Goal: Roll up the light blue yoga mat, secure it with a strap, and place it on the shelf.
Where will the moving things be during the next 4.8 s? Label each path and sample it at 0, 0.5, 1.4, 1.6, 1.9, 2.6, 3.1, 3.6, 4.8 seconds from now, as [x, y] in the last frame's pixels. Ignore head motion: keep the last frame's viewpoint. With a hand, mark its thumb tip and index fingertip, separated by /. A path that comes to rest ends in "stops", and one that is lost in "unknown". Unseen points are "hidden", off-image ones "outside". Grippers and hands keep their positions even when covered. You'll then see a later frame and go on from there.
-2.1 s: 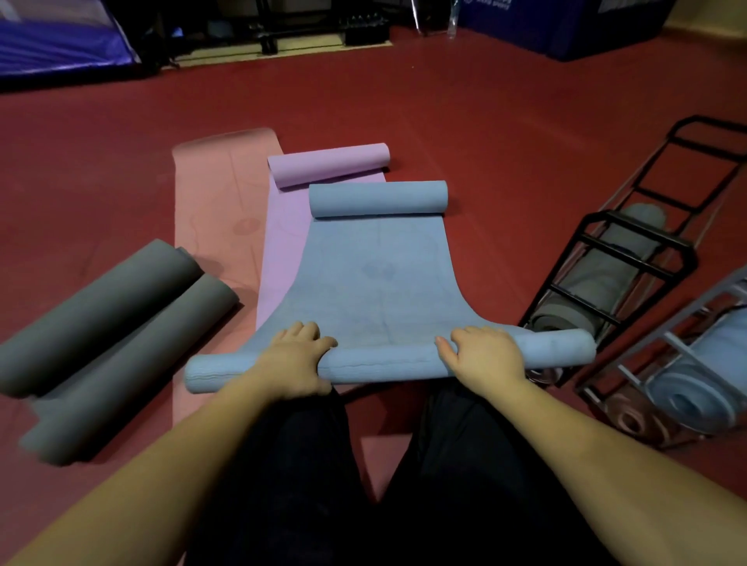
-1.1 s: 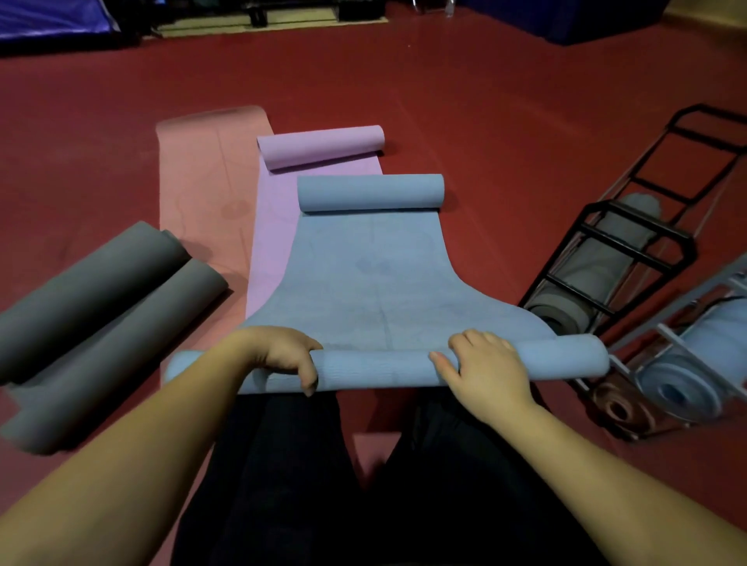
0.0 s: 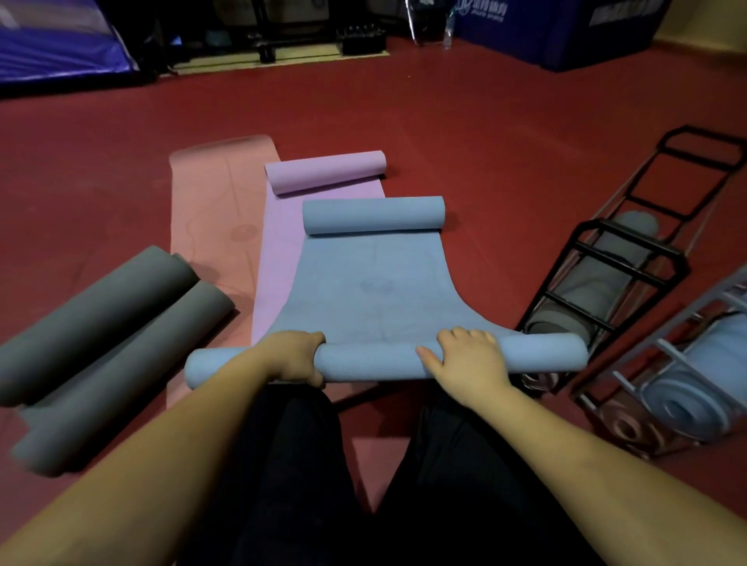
light blue yoga mat: [379, 313] [378, 332] [377, 325] [377, 323] [374, 322] [378, 330] [371, 324] [372, 318] [371, 339]
left hand: [320, 384]/[317, 355] [317, 417]/[314, 393] [319, 392]/[324, 359] [314, 391]/[325, 360] [315, 389]/[321, 364] [326, 417]/[323, 359] [325, 390]/[325, 353] [332, 382]/[331, 341] [327, 393]/[331, 378]
right hand: [425, 350]/[450, 362] [423, 352]/[448, 364] [422, 339]/[440, 351] [430, 362]/[444, 362] [424, 334]/[446, 354] [417, 337]/[429, 335] [427, 332]/[437, 343] [419, 329]/[441, 349] [421, 350]/[442, 361]

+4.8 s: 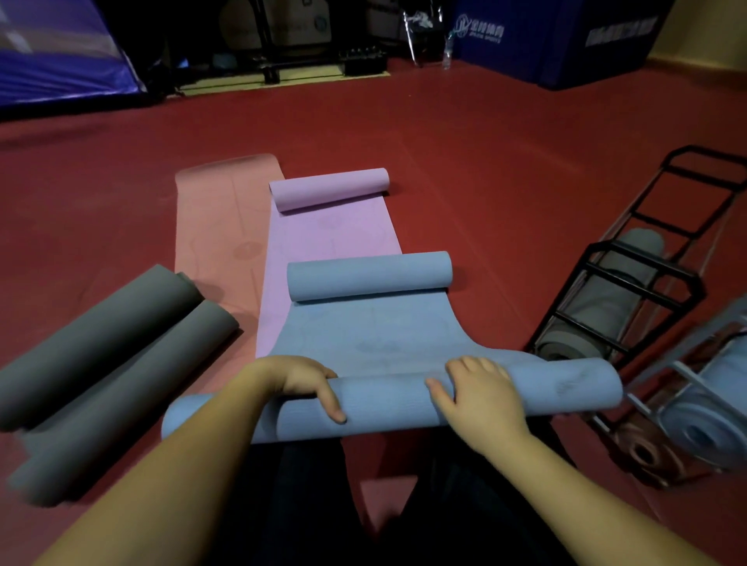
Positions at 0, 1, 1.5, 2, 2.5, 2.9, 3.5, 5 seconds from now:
light blue yoga mat: [383, 366] [385, 361] [383, 383] [383, 381] [382, 371] [387, 383] [383, 378] [390, 387]
left hand: [339, 425]/[342, 407] [343, 416]/[332, 371] [343, 434]/[337, 404] [350, 414]/[346, 382] [340, 360]/[318, 381] [340, 358]/[320, 382] [337, 362]/[334, 369] [343, 368]/[317, 390]
right hand: [434, 379]/[456, 389] [418, 345]/[439, 347] [426, 348]/[449, 367] [420, 363]/[447, 371] [410, 342]/[428, 345] [412, 361]/[419, 365] [410, 364]/[436, 364] [408, 346]/[424, 364]

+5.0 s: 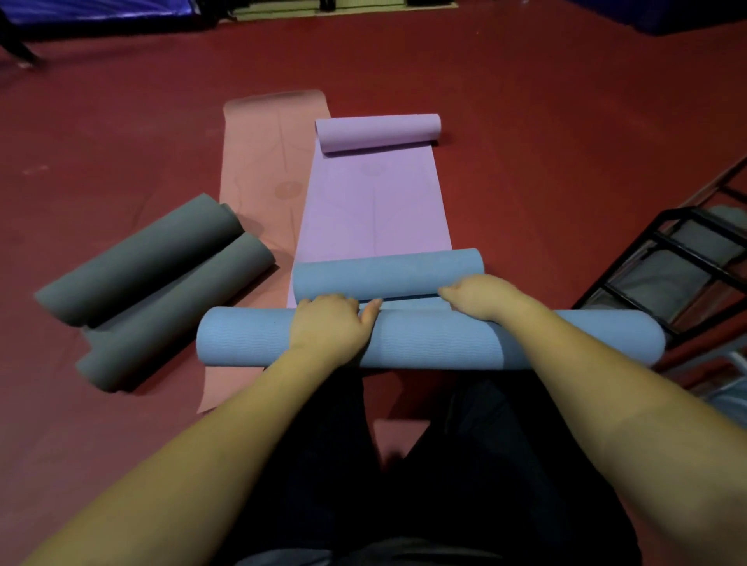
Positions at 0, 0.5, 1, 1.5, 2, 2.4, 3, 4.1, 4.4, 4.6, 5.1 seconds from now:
light blue yoga mat: [418, 330] [414, 318] [411, 311] [416, 346] [408, 338] [409, 332] [413, 340] [403, 326] [406, 323] [408, 329] [414, 343]
left hand: [374, 304]/[347, 323] [379, 280]/[354, 288] [374, 287]/[347, 306] [374, 300]/[346, 314] [375, 301]/[353, 300] [361, 270]/[343, 293] [363, 292]/[342, 312] [362, 282]/[340, 302] [370, 294]/[340, 309] [367, 289]/[341, 306] [371, 296]/[346, 311]
right hand: [442, 293]/[455, 313] [444, 299]/[466, 304] [439, 282]/[460, 297] [442, 314]/[453, 325] [431, 320]/[462, 325] [429, 300]/[457, 309] [424, 299]/[442, 308] [415, 293]/[443, 301] [412, 284]/[439, 295] [414, 288]/[441, 295] [422, 292]/[438, 310]

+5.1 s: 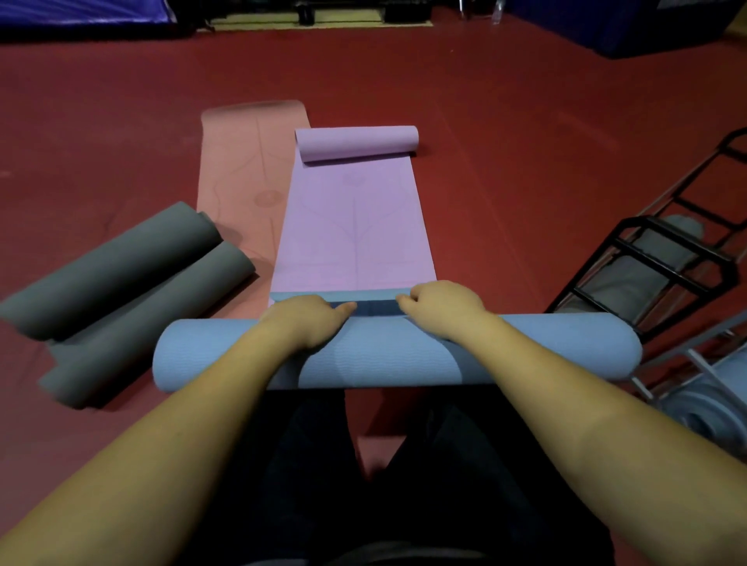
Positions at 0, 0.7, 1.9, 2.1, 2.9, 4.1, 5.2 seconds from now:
light blue yoga mat: [394, 348] [390, 332] [388, 335] [390, 330] [393, 334] [384, 323] [394, 340]
left hand: [352, 302]/[328, 317] [335, 272]/[319, 297] [352, 294]/[331, 297] [352, 278]/[330, 290] [346, 291]/[322, 309] [355, 275]/[329, 283] [356, 380]/[355, 300]
right hand: [402, 297]/[418, 315] [391, 298]/[418, 307] [394, 316]/[415, 309] [398, 309]/[420, 310] [389, 290]/[415, 307] [396, 303]/[418, 296] [399, 291]/[424, 305]

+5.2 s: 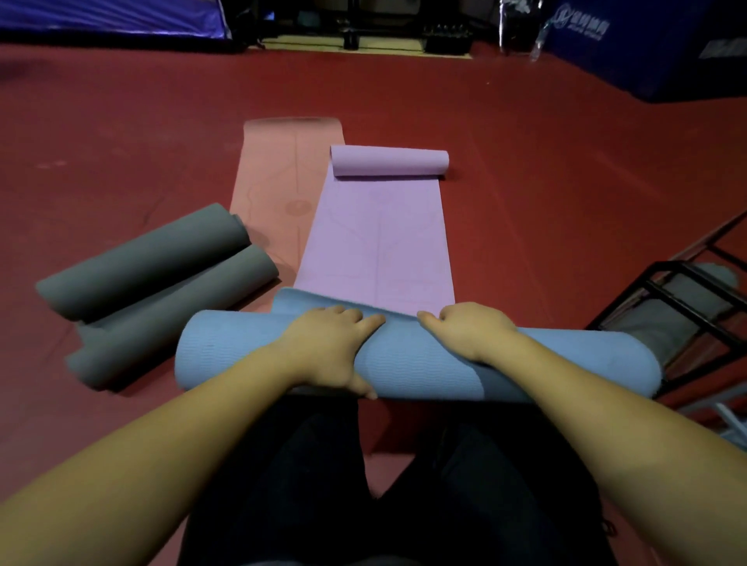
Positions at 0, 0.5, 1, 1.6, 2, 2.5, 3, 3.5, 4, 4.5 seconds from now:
light blue yoga mat: [414, 358] [420, 348] [417, 339] [408, 354] [420, 348] [418, 344] [409, 333] [409, 329] [411, 335] [413, 349]
left hand: [374, 393]/[380, 315] [373, 407]/[363, 322] [366, 370]/[373, 305] [359, 386]/[362, 331] [373, 358]/[371, 313] [365, 385]/[359, 307] [371, 355]/[371, 296] [343, 390]/[362, 311] [355, 373]/[368, 301] [363, 393]/[383, 313]
right hand: [423, 310]/[446, 327] [419, 311]/[428, 327] [414, 293]/[432, 313] [406, 320]/[433, 326] [411, 310]/[434, 322] [405, 299]/[425, 308] [410, 307]/[435, 305] [408, 297]/[437, 310] [412, 293]/[441, 319] [423, 302]/[437, 324]

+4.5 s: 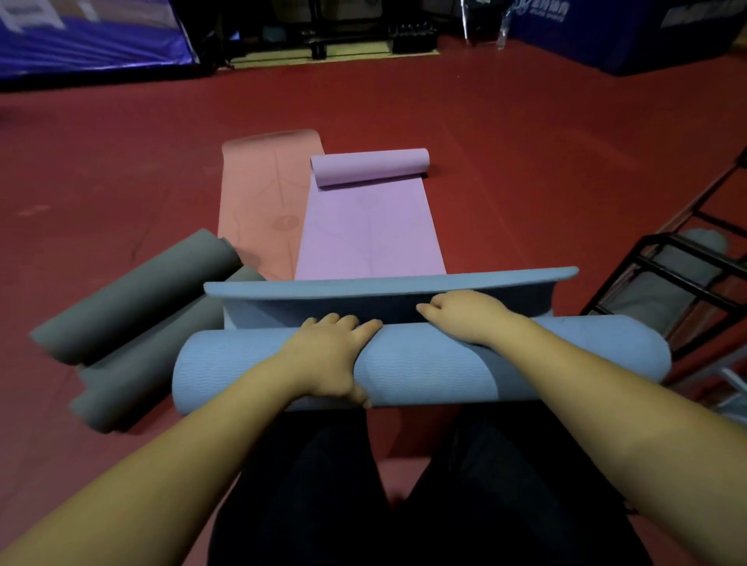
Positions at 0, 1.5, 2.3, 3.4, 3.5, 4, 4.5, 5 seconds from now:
light blue yoga mat: [414, 354] [422, 342] [420, 350] [412, 336] [413, 334] [382, 256] [397, 238] [419, 351]
left hand: [370, 405]/[380, 321] [372, 385]/[380, 302] [388, 382]/[387, 317] [364, 367]/[377, 377] [358, 395]/[376, 395] [318, 292]/[361, 286] [342, 242]/[371, 244] [370, 290]/[394, 301]
right hand: [418, 305]/[435, 325] [415, 294]/[428, 304] [428, 286]/[432, 285] [407, 294]/[427, 305] [404, 291]/[424, 307] [447, 236]/[446, 250] [440, 226]/[417, 253] [463, 271]/[429, 285]

